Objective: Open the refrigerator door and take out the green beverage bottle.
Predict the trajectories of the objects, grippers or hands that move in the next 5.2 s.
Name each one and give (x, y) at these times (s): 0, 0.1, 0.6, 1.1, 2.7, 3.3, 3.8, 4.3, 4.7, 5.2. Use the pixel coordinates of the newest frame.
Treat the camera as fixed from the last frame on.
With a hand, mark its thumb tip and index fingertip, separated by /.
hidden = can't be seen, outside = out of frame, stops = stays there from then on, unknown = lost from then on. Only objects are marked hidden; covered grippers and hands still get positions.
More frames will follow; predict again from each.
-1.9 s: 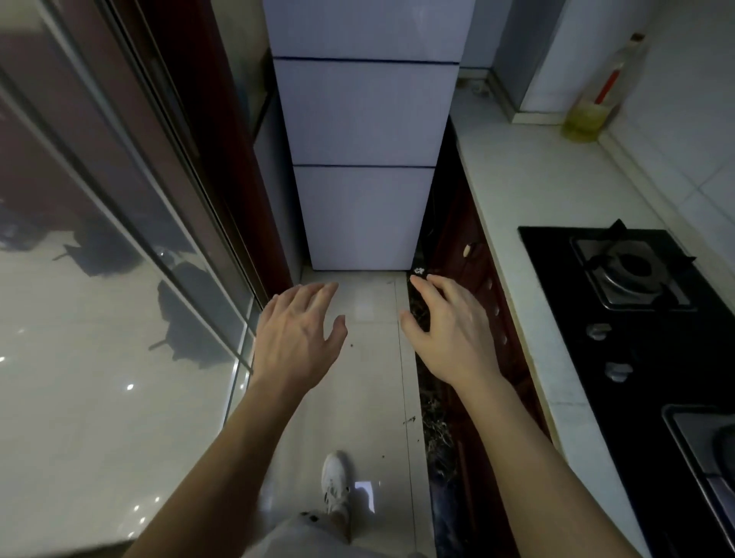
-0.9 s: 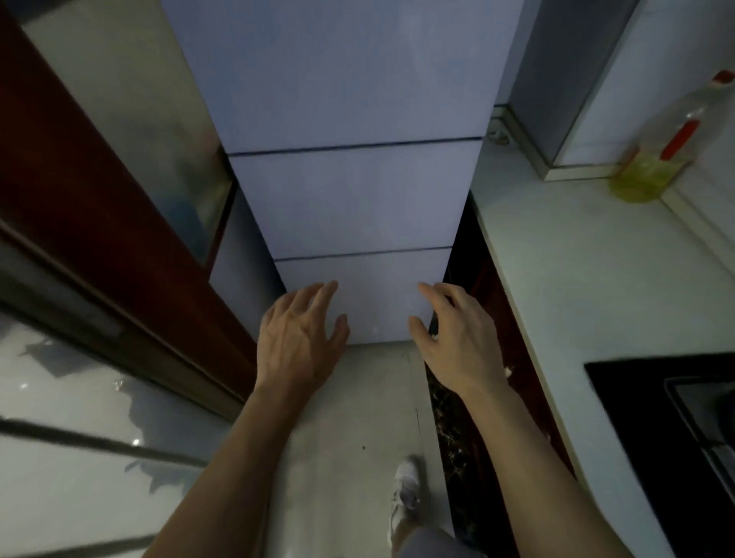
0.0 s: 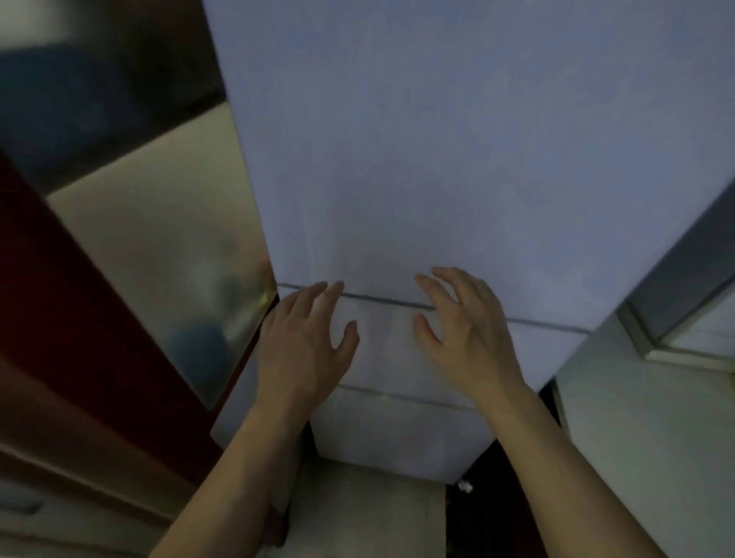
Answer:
white upper refrigerator door: (448, 150) (448, 150) (448, 150) outside hidden outside outside stops
left hand: (351, 321)/(333, 287) (332, 280)/(308, 245) (317, 117)/(224, 84) (332, 86)/(202, 46) (331, 546)/(389, 445) unknown
right hand: (421, 315)/(423, 279) (398, 275)/(395, 236) (287, 61)/(253, 27) (233, 29)/outside unknown

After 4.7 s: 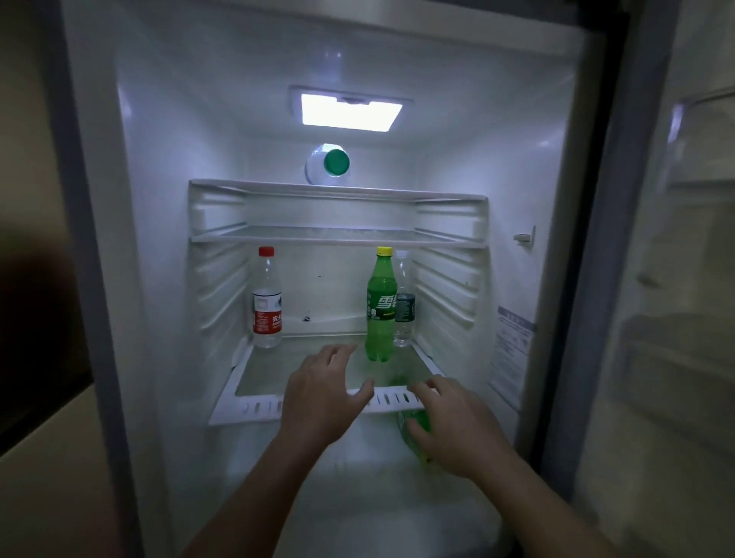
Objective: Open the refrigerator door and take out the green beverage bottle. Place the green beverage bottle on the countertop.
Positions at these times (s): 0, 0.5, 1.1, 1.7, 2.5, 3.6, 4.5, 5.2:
green soda bottle with yellow cap: (381, 307) (381, 307) (382, 308) (374, 319) (375, 404) hidden hidden hidden
left hand: (372, 376)/(352, 338) (388, 303)/(359, 280) (400, 298)/(381, 289) (400, 307)/(377, 299) (416, 391)/(377, 367) unknown
right hand: (405, 414)/(405, 386) (385, 363)/(396, 340) (375, 356)/(382, 343) (370, 379)/(378, 365) (370, 513)/(383, 473) unknown

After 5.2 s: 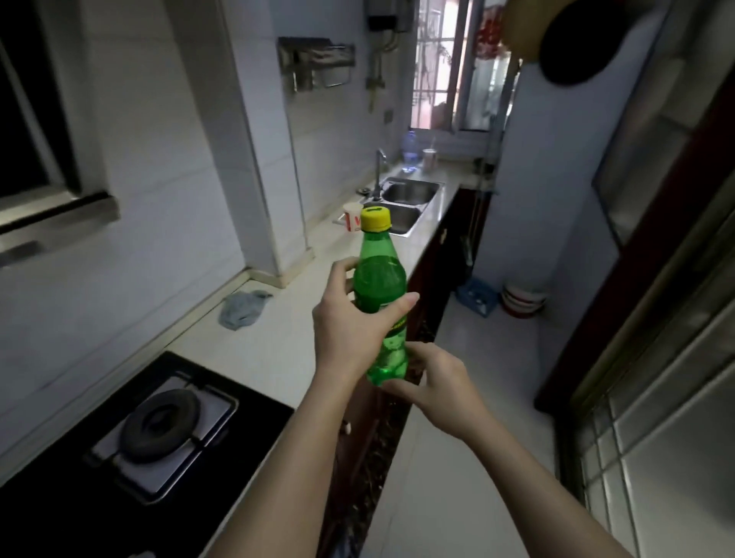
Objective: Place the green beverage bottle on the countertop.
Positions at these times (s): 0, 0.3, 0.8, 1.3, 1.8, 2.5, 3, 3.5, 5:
green soda bottle with yellow cap: (381, 299) (429, 287) (454, 225) (434, 209) (384, 193) (327, 232) (312, 254) stops
left hand: (416, 300)/(372, 269) (463, 285)/(426, 253) (482, 218)/(454, 199) (458, 200)/(435, 184) (401, 181)/(379, 171) (341, 218)/(322, 209) (325, 240)/(306, 232) (323, 244)/(304, 238) (309, 204)/(293, 206)
right hand: (380, 383)/(390, 352) (420, 359)/(425, 333) (455, 277)/(455, 259) (435, 250)/(434, 239) (390, 228)/(389, 219) (345, 253)/(336, 246) (325, 270)/(317, 265) (324, 273)/(318, 267) (318, 197)/(305, 189)

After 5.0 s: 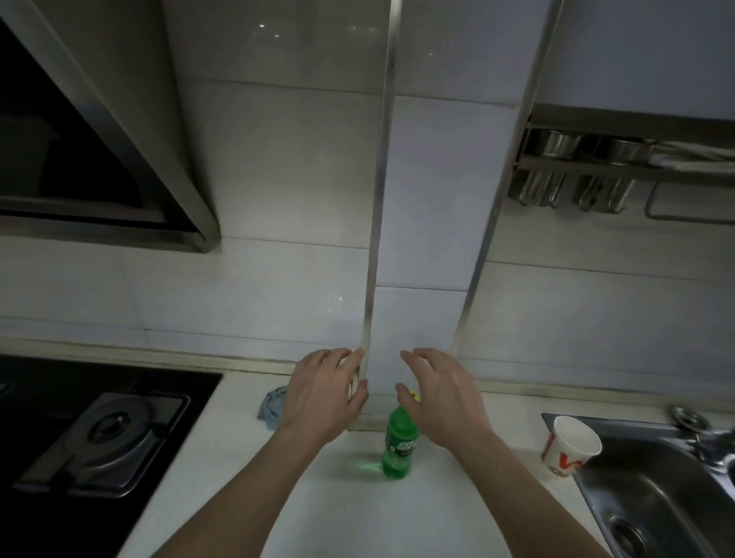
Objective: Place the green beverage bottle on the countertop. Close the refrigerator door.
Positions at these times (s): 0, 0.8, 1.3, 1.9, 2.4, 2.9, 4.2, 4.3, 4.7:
left hand: (361, 386)/(355, 366) (249, 485)/(229, 457) outside unknown
right hand: (401, 387)/(407, 357) (306, 451)/(302, 421) outside outside unknown

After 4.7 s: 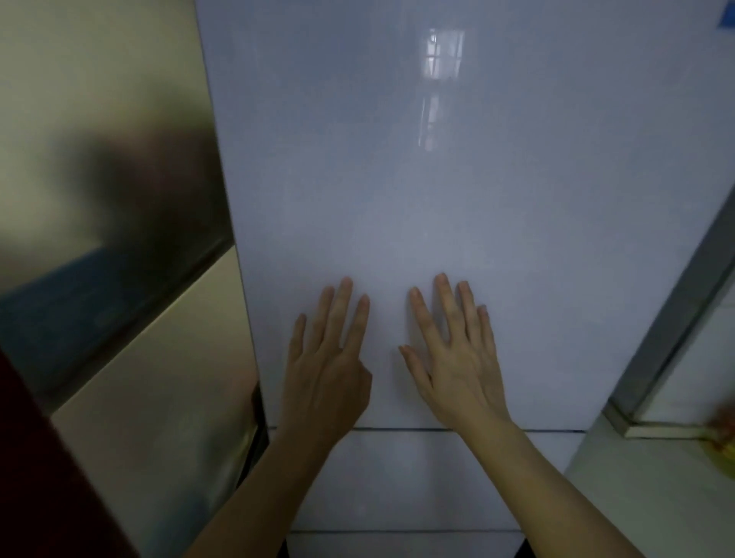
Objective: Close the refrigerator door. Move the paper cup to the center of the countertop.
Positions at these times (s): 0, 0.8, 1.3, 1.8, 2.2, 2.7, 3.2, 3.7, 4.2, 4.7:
white upper refrigerator door: (448, 201) (438, 235) (438, 235) hidden hidden hidden hidden hidden hidden hidden
left hand: (354, 369)/(356, 299) (453, 451)/(455, 397) outside outside unknown
right hand: (408, 348)/(424, 293) (492, 439)/(495, 391) outside outside unknown

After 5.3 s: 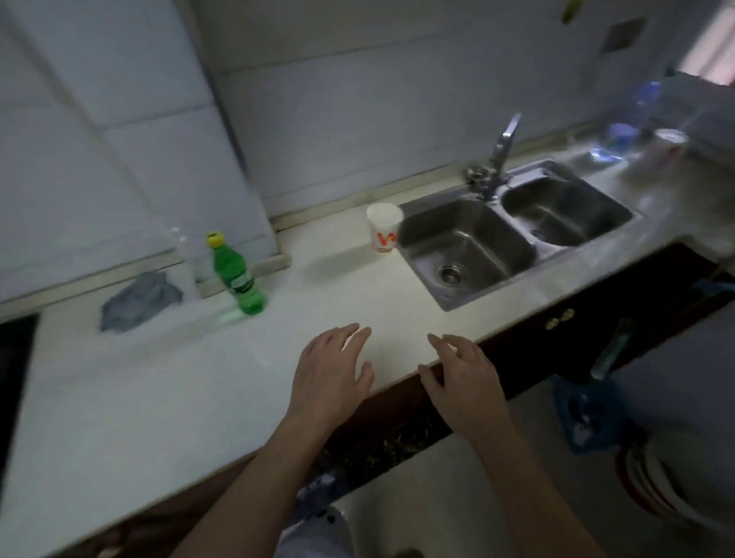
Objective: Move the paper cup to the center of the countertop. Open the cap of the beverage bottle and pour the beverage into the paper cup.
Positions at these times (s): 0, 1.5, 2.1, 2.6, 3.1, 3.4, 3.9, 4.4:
white paper cup with red print: (385, 227) (385, 227) (386, 225) (350, 246) (267, 335) (257, 346) stops
left hand: (365, 367)/(363, 334) (389, 246)/(365, 226) (400, 236)/(372, 218) (365, 258)/(335, 240) (286, 343)/(254, 327) (276, 354)/(242, 337) (225, 323)/(199, 305) (253, 264)/(234, 260)
right hand: (423, 369)/(432, 344) (407, 261)/(412, 244) (391, 252)/(393, 235) (357, 282)/(360, 261) (293, 377)/(290, 354) (287, 388)/(282, 367) (281, 296)/(278, 274) (189, 232)/(224, 229)

